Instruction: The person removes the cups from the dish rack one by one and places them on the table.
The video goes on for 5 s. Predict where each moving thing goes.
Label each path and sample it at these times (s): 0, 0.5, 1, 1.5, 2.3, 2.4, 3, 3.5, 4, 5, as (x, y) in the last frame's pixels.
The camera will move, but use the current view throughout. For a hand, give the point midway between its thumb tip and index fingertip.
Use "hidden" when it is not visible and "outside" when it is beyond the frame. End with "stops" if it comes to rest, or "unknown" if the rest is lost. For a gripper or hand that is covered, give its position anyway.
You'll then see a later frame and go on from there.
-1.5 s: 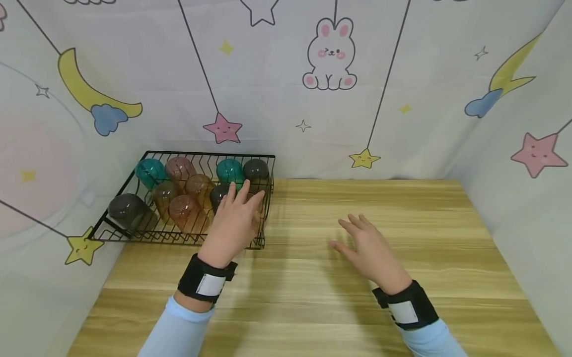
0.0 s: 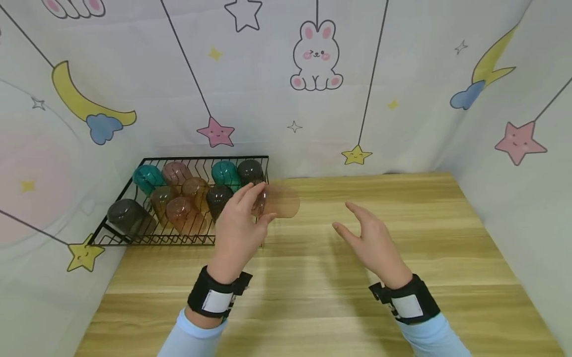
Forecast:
pink translucent cup: (279, 201) (300, 200) (308, 199) (312, 200) (317, 205) (317, 206) (319, 208) (349, 187) (406, 176) (416, 178)
left hand: (265, 198) (284, 203) (291, 204) (298, 207) (307, 217) (308, 218) (312, 218) (302, 209) (301, 214) (298, 218)
right hand: (335, 213) (332, 211) (329, 203) (323, 200) (320, 197) (319, 197) (317, 199) (347, 181) (403, 169) (411, 174)

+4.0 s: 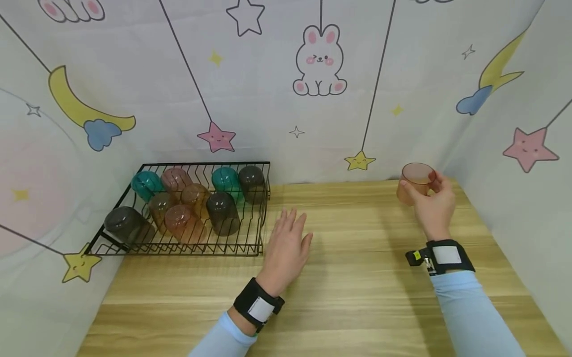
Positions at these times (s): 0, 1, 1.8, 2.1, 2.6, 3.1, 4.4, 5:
left hand: (303, 223) (300, 227) (306, 228) (280, 206) (235, 192) (233, 199) (230, 203) (226, 207)
right hand: (410, 176) (418, 181) (421, 180) (428, 178) (378, 182) (333, 220) (327, 226) (328, 226)

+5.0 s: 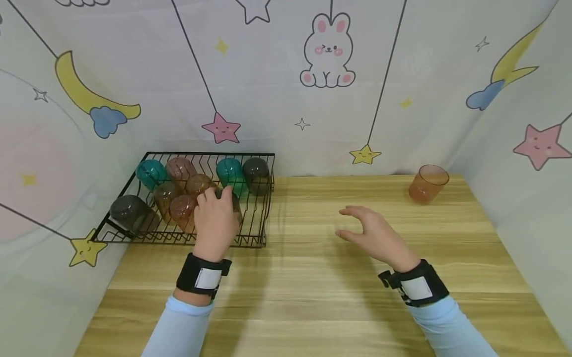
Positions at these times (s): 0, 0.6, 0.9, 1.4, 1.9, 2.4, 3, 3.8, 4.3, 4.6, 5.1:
dark grey translucent cup: (229, 204) (233, 202) (238, 193) (274, 189) (300, 191) (311, 193) (314, 194) (317, 199) (318, 203) stops
left hand: (231, 200) (233, 197) (238, 187) (264, 187) (284, 191) (296, 194) (298, 199) (305, 208) (311, 212) stops
right hand: (332, 220) (337, 214) (342, 210) (337, 208) (324, 210) (319, 212) (323, 203) (325, 194) (321, 193) stops

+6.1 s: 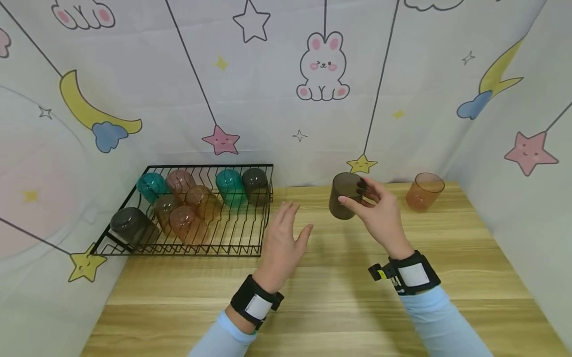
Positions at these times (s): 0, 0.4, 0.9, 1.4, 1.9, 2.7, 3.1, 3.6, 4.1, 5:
dark grey translucent cup: (346, 195) (363, 189) (379, 189) (387, 190) (390, 192) stops
left hand: (301, 214) (299, 218) (301, 227) (302, 230) (302, 230) (302, 230) (284, 220) (227, 202) (204, 203) (195, 211)
right hand: (346, 187) (363, 182) (378, 182) (383, 184) (386, 185) (388, 187) (389, 187) (395, 187) (366, 195) (330, 221)

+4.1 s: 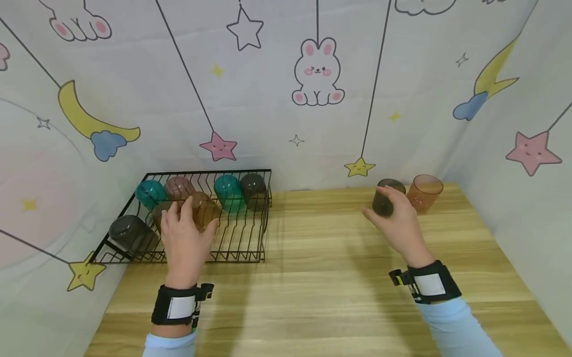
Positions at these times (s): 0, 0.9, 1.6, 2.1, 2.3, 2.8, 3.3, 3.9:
pink translucent cup: hidden hidden (193, 227) (202, 213) (219, 213) (264, 207) (291, 210) (305, 206)
left hand: (201, 208) (193, 216) (193, 219) (203, 210) (216, 211) (257, 204) (280, 209) (293, 208)
right hand: (363, 198) (328, 225) (329, 226) (334, 221) (334, 218) (329, 218) (327, 218) (323, 215)

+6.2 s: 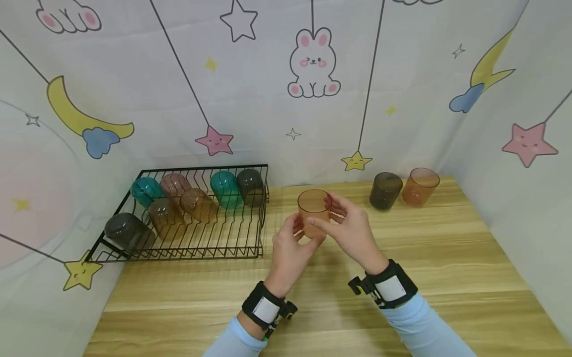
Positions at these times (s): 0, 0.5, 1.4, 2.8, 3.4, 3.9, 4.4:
pink translucent cup: (314, 213) (312, 213) (337, 198) (353, 192) stops
left hand: (309, 222) (305, 222) (300, 223) (304, 230) (299, 227) (224, 198) (185, 196)
right hand: (313, 205) (313, 205) (335, 193) (350, 186) (351, 190) (358, 193) (330, 209)

